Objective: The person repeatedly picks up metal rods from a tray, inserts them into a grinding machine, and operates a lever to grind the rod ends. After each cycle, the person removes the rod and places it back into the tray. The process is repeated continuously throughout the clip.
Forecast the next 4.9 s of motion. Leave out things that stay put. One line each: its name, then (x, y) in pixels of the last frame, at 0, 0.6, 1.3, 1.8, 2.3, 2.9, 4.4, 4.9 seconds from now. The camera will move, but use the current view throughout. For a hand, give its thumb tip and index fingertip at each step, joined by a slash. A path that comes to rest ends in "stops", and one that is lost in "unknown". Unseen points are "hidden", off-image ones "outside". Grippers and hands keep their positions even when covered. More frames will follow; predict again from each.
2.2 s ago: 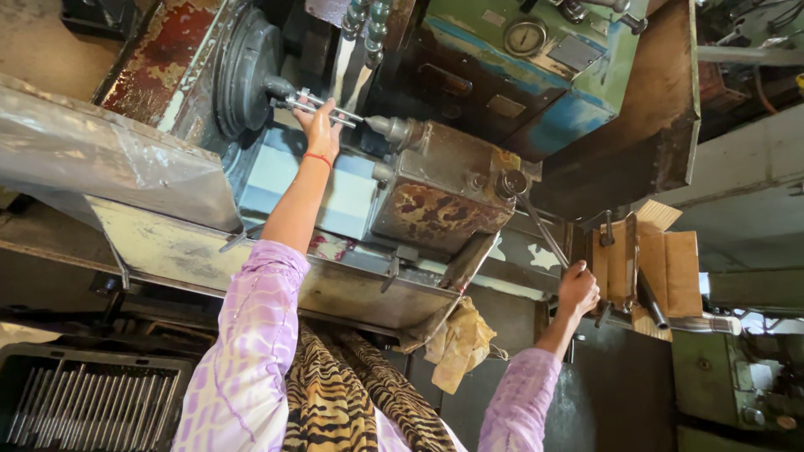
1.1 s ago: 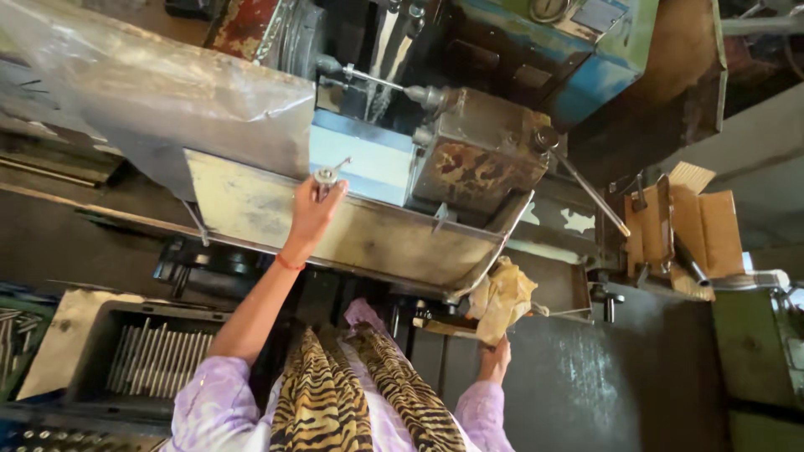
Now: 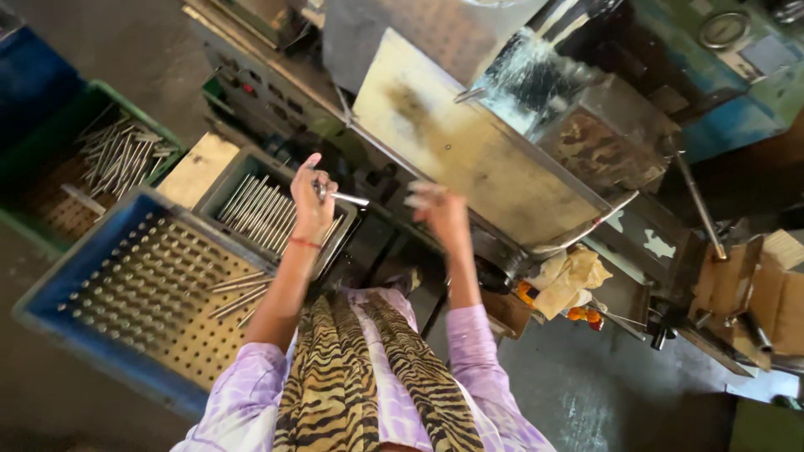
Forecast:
steel rod: (344, 197) (341, 216) (361, 222) (383, 222) (336, 201) (320, 198) (325, 225) hidden
ring-shaped metal clamp with screw: (319, 188) (308, 217) (330, 225) (345, 215) (338, 199) (323, 198) (355, 168) (417, 246)
small metal gauge: (420, 197) (363, 221) (366, 226) (384, 226) (566, 156) hidden hidden hidden
left hand: (313, 166)/(318, 153) (300, 191)/(299, 195) (325, 193)/(317, 201) (339, 186)/(334, 188) (355, 197)/(342, 200) (342, 188)/(334, 209) (333, 221)/(327, 213) (283, 320)/(275, 331)
right hand: (427, 191)/(420, 188) (360, 220)/(364, 222) (362, 222)/(369, 229) (390, 221)/(392, 226) (555, 143)/(563, 156) (393, 203)/(386, 205) (382, 188)/(381, 182) (434, 259)/(434, 255)

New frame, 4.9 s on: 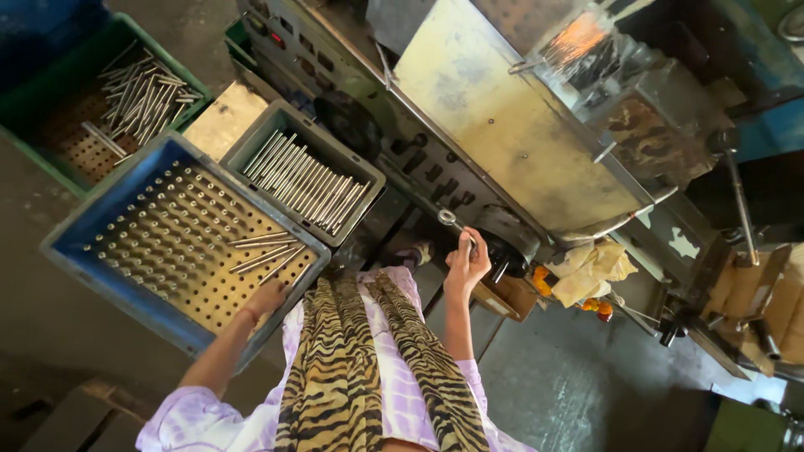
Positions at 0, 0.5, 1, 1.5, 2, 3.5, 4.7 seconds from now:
steel rod: hidden (289, 248) (419, 203) (431, 231) (442, 197) (513, 180) (576, 51)
ring-shaped metal clamp with screw: (448, 218) (431, 214) (430, 192) (430, 229) (447, 195) (511, 179) hidden
left hand: (307, 278)/(298, 288) (295, 255)/(290, 264) (417, 205)/(420, 188) (428, 238)/(437, 216) (456, 206)/(454, 197) (525, 191)/(524, 180) (598, 13)/(585, 2)
right hand: (464, 233)/(463, 229) (446, 231)/(448, 225) (455, 214)/(451, 206) (461, 223)/(442, 232) (466, 218)/(474, 220) (531, 222)/(529, 231) (751, 239)/(733, 254)

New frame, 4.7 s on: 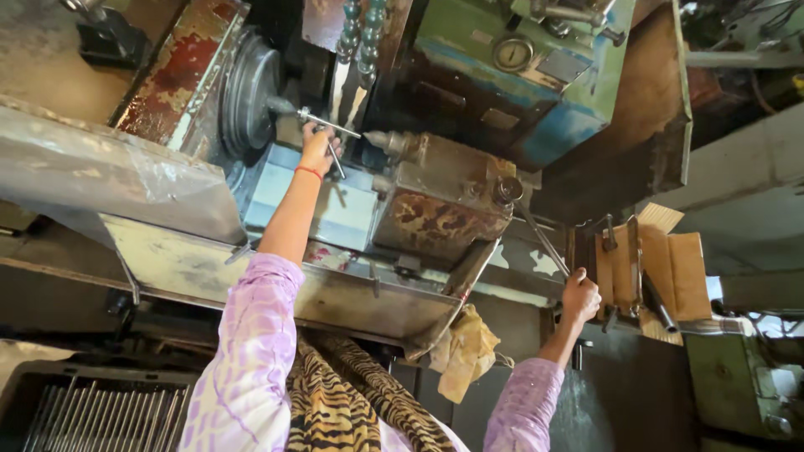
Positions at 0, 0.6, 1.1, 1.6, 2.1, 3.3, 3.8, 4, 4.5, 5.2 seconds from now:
steel rod: (329, 124) (340, 138) (317, 127) (316, 126) (316, 127) (164, 354) (65, 442) outside outside hidden
steel rod: (335, 159) (348, 132) (334, 125) (334, 122) (333, 123) (306, 153) hidden hidden hidden hidden
ring-shaped metal clamp with screw: (304, 114) (310, 118) (290, 118) (288, 116) (287, 119) (165, 352) (65, 442) outside outside (264, 418)
left hand: (335, 119)/(321, 110) (344, 113)/(328, 110) (325, 109)/(304, 107) (323, 108)/(301, 106) (323, 105)/(300, 102) (189, 336)/(181, 359) (87, 414)/(98, 438) (76, 442)/outside (48, 450)/outside outside
right hand: (583, 262)/(579, 277) (596, 256)/(587, 269) (589, 260)/(582, 273) (583, 268)/(581, 280) (574, 277)/(582, 284) (379, 355)/(365, 355) (125, 408)/(128, 422) (120, 417)/(121, 432) outside/(71, 442) (284, 428)/(288, 415)

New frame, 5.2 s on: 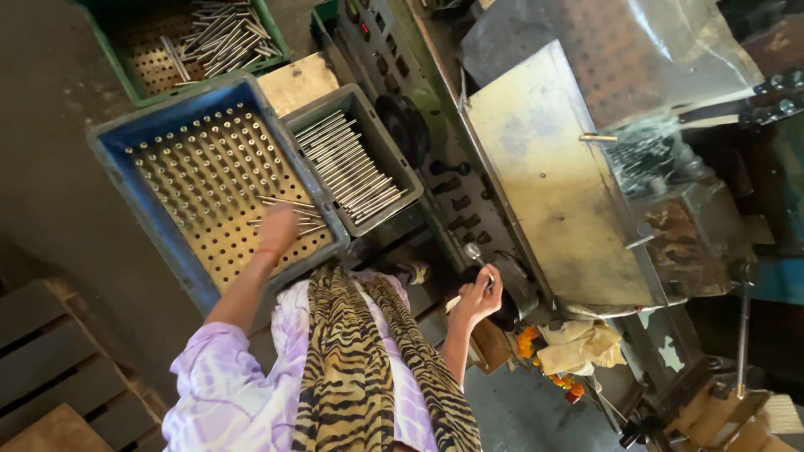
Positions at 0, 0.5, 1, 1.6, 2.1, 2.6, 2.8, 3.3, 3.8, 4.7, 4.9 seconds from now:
steel rod: hidden (296, 215) (394, 212) (416, 248) (430, 224) (446, 242) (448, 237) (456, 238) (445, 245) (326, 206) (357, 196)
ring-shaped metal clamp with screw: (474, 251) (449, 239) (419, 207) (419, 247) (432, 224) (451, 236) (452, 231) (461, 237) (449, 241) (319, 182) (354, 170)
left hand: (305, 207)/(302, 202) (296, 222)/(285, 221) (402, 211)/(404, 201) (420, 257)/(428, 240) (443, 235)/(440, 230) (465, 256)/(464, 241) (465, 254)/(465, 242) (468, 254)/(473, 242) (461, 260)/(460, 249) (323, 158)/(321, 178) (361, 148)/(353, 168)
right hand: (485, 267)/(486, 263) (460, 255)/(462, 250) (439, 231)/(439, 222) (444, 243)/(432, 248) (449, 250)/(454, 246) (472, 267)/(469, 256) (469, 261)/(469, 256) (472, 287)/(474, 296) (471, 283)/(468, 295) (466, 284)/(468, 293) (493, 272)/(494, 283)

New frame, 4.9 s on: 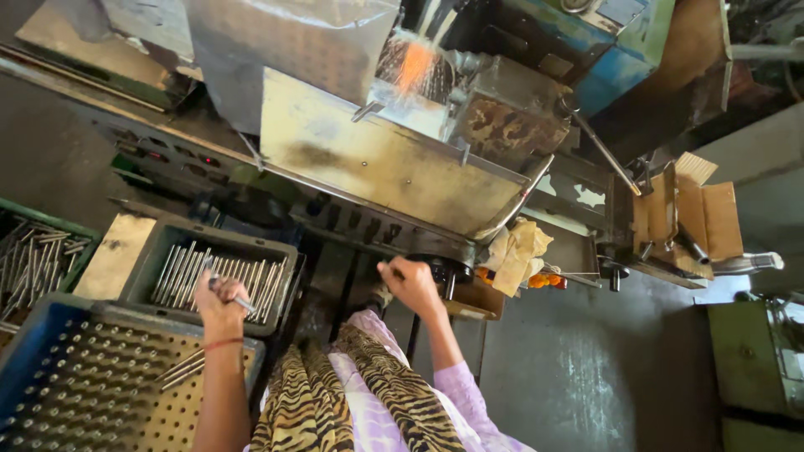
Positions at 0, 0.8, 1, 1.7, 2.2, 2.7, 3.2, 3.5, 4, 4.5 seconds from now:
long steel lever: (605, 153) (600, 141) (600, 151) (592, 150) (600, 151) (599, 140) (595, 145) (598, 136) stops
steel rod: (236, 299) (428, 102) (427, 98) (421, 86) (427, 86) (425, 80) (424, 71) (433, 61) (435, 46) (427, 44)
ring-shaped metal clamp with screw: (214, 282) hidden hidden hidden hidden hidden hidden (415, 37) (415, 29) (407, 27)
left hand: (204, 261)/(211, 282) (433, 60)/(425, 66) (423, 35)/(414, 44) (419, 46)/(419, 47) (423, 35)/(422, 42) (423, 35)/(418, 38) (419, 39)/(407, 35) (434, 29)/(421, 27) (433, 32)/(415, 28) (423, 31)/(406, 25)
right hand: (381, 266)/(392, 272) (625, 153)/(629, 165) (625, 164)/(626, 175) (624, 175)/(616, 188) (633, 170)/(626, 188) (635, 162)/(628, 179) (628, 170)/(622, 187) (636, 162)/(630, 179) stops

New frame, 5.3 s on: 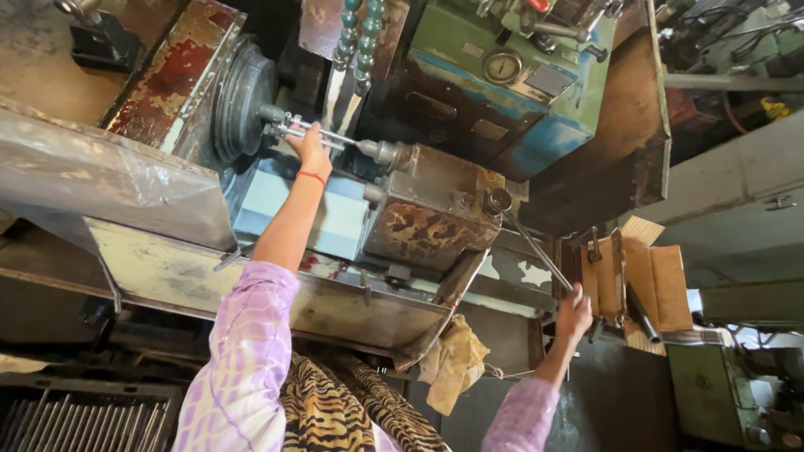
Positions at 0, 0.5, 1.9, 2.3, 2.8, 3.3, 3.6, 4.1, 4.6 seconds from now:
steel rod: (312, 138) (305, 206) outside outside outside outside outside outside outside
ring-shaped metal clamp with screw: (281, 128) (307, 199) outside outside outside outside outside outside outside
small metal gauge: hidden hidden outside outside outside (246, 404) (395, 268) hidden hidden
left hand: (317, 115)/(297, 112) (307, 213)/(312, 214) outside outside outside outside (93, 451)/outside (88, 444)/outside outside
right hand: (579, 282)/(570, 295) (455, 384)/(443, 380) outside (122, 451)/(148, 451) outside (257, 408)/(259, 394) (381, 263)/(399, 263) (207, 433)/(190, 425) outside

